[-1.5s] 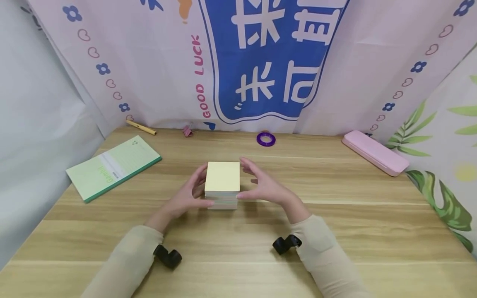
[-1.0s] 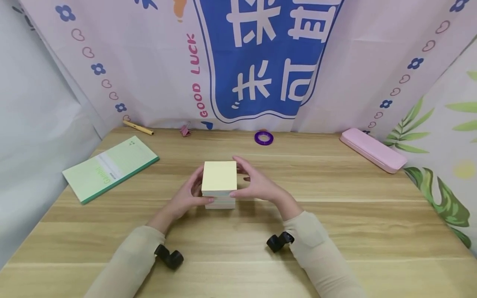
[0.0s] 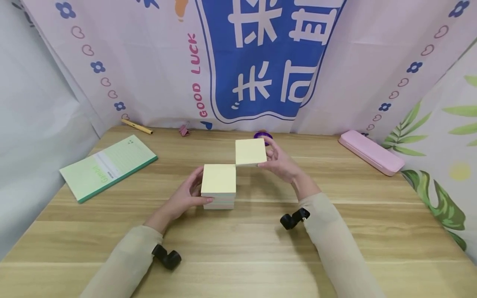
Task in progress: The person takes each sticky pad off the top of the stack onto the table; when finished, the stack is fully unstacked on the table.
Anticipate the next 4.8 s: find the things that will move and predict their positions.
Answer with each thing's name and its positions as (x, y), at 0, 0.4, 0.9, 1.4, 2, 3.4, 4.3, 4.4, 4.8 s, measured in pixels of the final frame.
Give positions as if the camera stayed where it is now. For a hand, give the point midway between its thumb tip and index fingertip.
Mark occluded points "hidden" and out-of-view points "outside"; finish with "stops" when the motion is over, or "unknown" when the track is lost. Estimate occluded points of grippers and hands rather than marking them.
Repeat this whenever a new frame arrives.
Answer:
yellow sticky note pad: (219, 178) (219, 178) (219, 178) (219, 178) (219, 178) (273, 152) (283, 156) stops
right hand: (254, 151) (256, 151) (255, 156) (260, 156) (225, 177) (276, 150) (288, 154) (289, 153) (291, 150)

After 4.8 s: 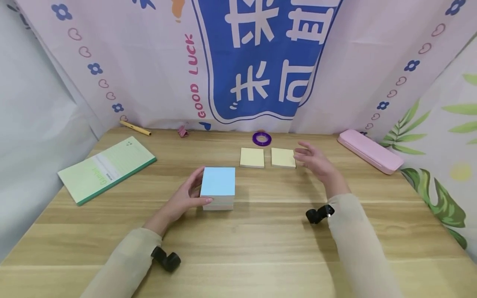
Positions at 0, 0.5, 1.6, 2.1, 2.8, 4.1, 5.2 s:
blue sticky note pad: (218, 181) (218, 181) (231, 177) (270, 164) (318, 156) stops
right hand: (289, 150) (249, 162) (235, 175) (275, 162) (321, 156) (291, 156) (223, 182)

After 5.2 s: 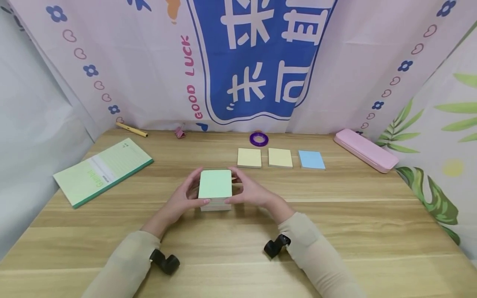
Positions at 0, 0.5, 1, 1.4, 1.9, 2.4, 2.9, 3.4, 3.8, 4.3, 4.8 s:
green sticky note pad: (215, 184) (238, 178) (289, 154) (336, 150) (345, 161) (339, 161) stops
right hand: (220, 182) (243, 174) (294, 154) (338, 151) (348, 162) (350, 163) (351, 162) (335, 154) (278, 159) (228, 179) (219, 184)

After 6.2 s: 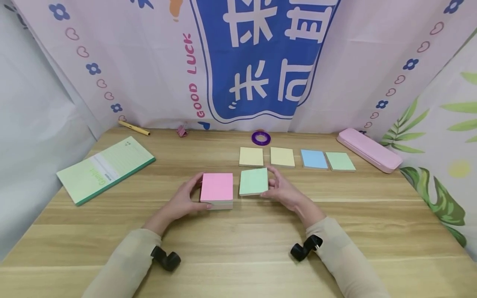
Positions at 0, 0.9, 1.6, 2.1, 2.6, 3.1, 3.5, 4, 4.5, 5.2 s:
pink sticky note pad: (217, 186) (217, 186) (217, 187) (221, 185) (246, 180) (288, 176) (292, 183) stops
right hand: (257, 180) (258, 176) (222, 185) (223, 185) (250, 177) (290, 175) (295, 182) (302, 181) (269, 174) (222, 188)

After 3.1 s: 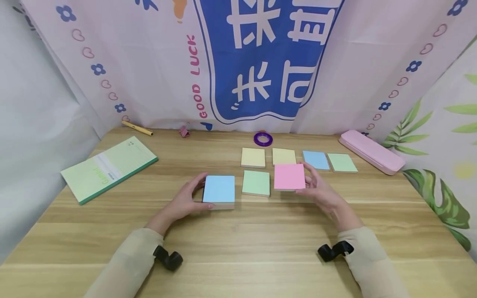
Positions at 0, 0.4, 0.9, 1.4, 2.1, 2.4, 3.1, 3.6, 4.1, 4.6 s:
pink sticky note pad: (290, 176) (294, 184) stops
blue sticky note pad: (219, 189) (219, 189) (219, 189) (219, 189) (219, 189) (217, 189) (229, 188) (246, 183) (311, 173) (333, 183)
right hand: (292, 176) (297, 183) (304, 182) (271, 174) (224, 188) (221, 189) (232, 184) (250, 180) (315, 174) (336, 183)

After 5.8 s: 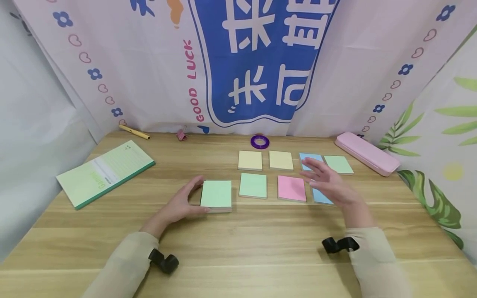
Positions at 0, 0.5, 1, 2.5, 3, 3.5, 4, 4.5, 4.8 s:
green sticky note pad: (216, 194) (216, 194) (216, 194) (243, 194) (302, 174) (361, 178) (364, 193) stops
right hand: (300, 171) (235, 187) (221, 193) (245, 192) (305, 175) (364, 178) (369, 192) (376, 186) (370, 173)

